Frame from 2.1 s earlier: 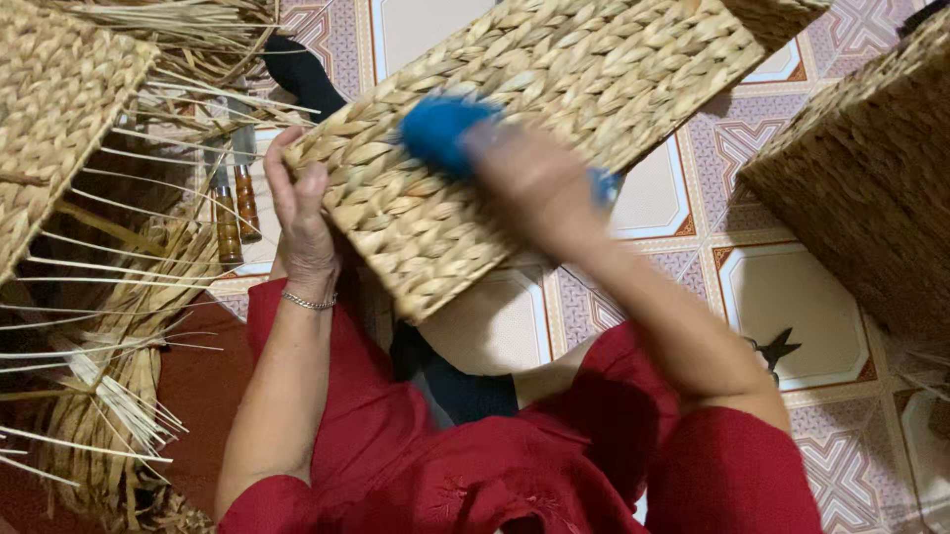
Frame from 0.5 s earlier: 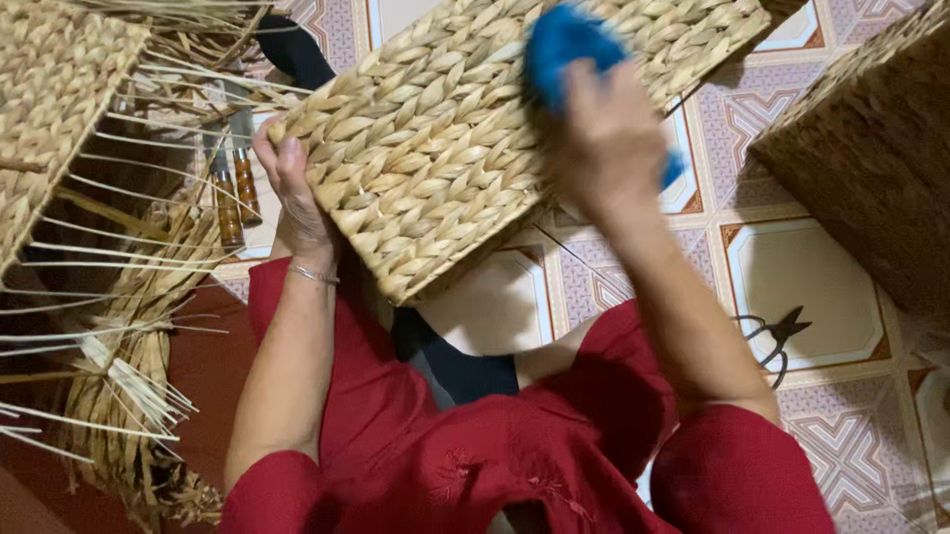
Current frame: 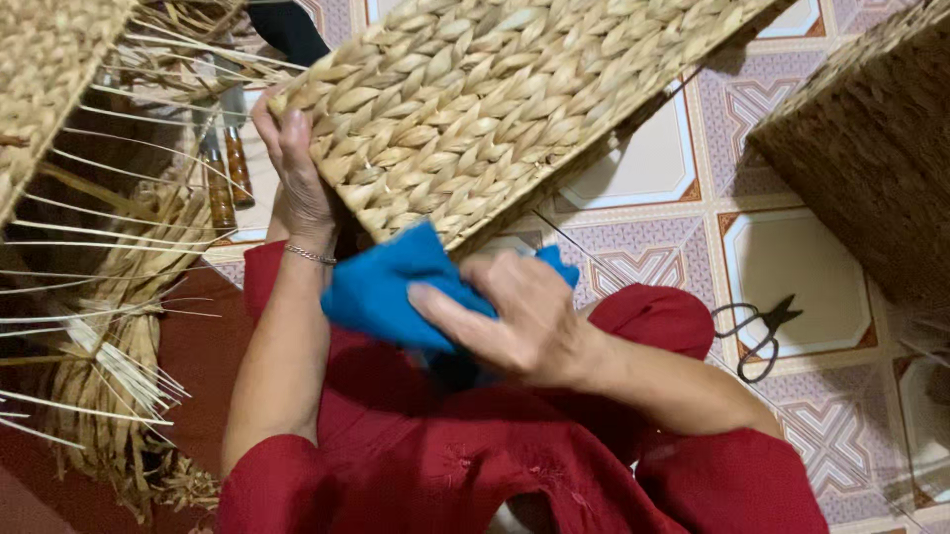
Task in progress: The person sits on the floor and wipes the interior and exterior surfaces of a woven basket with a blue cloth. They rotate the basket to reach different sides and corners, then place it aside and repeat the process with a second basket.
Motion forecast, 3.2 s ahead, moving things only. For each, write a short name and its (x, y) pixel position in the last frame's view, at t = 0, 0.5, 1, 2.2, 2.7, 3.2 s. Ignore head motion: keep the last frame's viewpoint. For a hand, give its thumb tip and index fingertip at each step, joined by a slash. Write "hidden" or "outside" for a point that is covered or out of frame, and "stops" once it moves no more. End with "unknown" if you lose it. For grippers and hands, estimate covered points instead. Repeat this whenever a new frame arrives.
woven rectangular basket: (497, 89) (487, 115) (480, 106) (474, 103) (442, 100) (446, 126)
blue cloth: (408, 294) (727, 65) (395, 237) hidden (648, 96) (664, 143)
left hand: (301, 128)/(289, 96) (279, 136)/(277, 107) (274, 128)/(268, 91) (370, 165)/(350, 111) (275, 68)/(265, 32) (263, 74)/(258, 20)
right hand: (434, 316)/(414, 282) (734, 14)/outside (430, 251)/(415, 229) unknown

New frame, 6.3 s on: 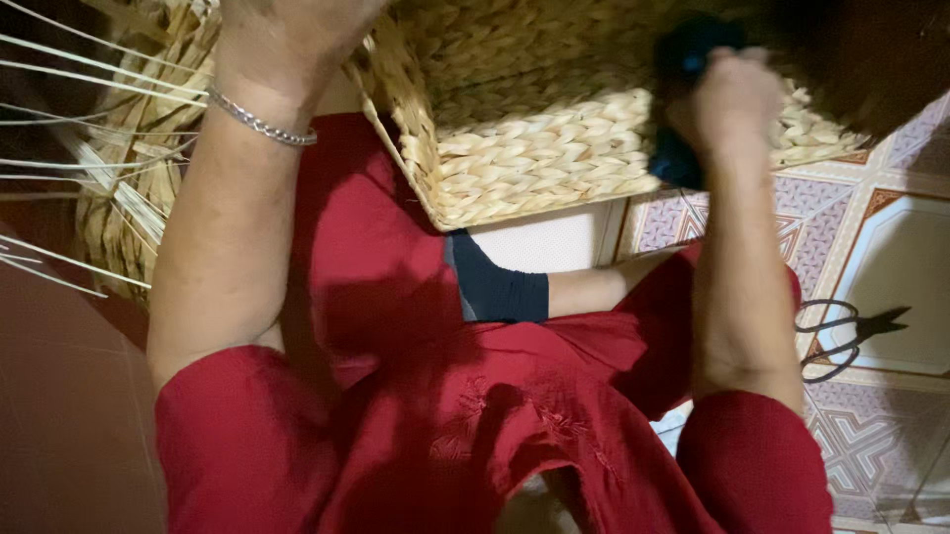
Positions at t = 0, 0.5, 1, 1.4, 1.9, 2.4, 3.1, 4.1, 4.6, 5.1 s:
woven rectangular basket: hidden hidden (632, 69) (650, 51) (632, 56) (633, 27) (650, 70) (644, 61) (606, 59) (570, 10)
blue cloth: (690, 82) (574, 102) (600, 71) (554, 99) (620, 67) (622, 84) (464, 125) (498, 116) (709, 62) (573, 123)
right hand: (690, 97)/(713, 72) (585, 126)/(605, 125) (579, 115)/(583, 115) (568, 153)/(583, 142) (609, 112)/(616, 116) (634, 113)/(663, 114) (475, 178)/(478, 174) (522, 158)/(528, 159) (698, 92)/(707, 89) (577, 151)/(586, 134)

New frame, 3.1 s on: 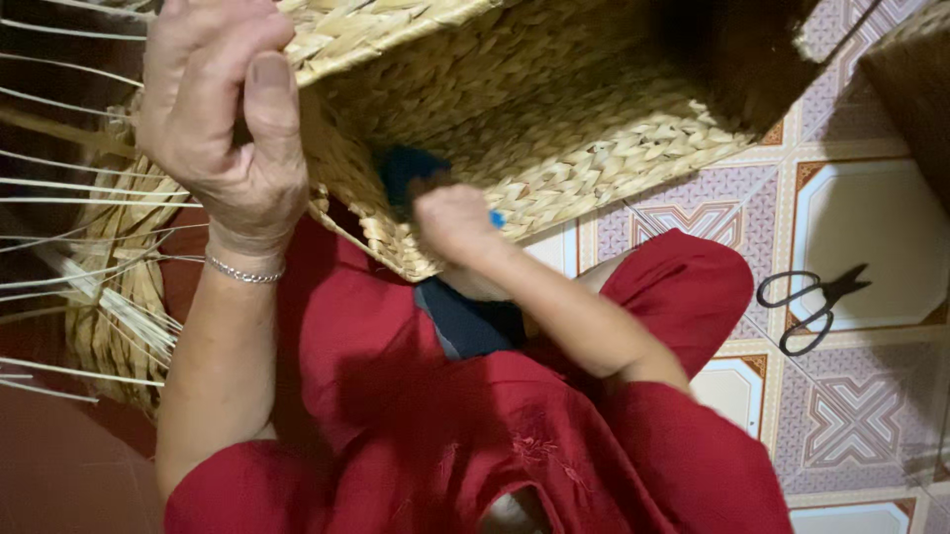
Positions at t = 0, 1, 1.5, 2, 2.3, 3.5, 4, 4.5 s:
woven rectangular basket: (527, 104) (524, 98) (512, 101) (475, 67) (455, 49) (409, 49) (453, 79) hidden
blue cloth: (419, 178) (450, 164) (623, 84) (511, 158) (732, 46) (529, 248) (625, 96) (478, 178)
left hand: (279, 59)/(290, 30) (286, 71)/(294, 41) (233, 13)/(229, 16) unknown
right hand: (438, 223)/(440, 219) (479, 197)/(485, 197) (621, 111)/(627, 106) (521, 181)/(525, 165) (722, 87)/(753, 54) (539, 242)/(539, 217) (601, 118)/(645, 52) (497, 202)/(488, 190)

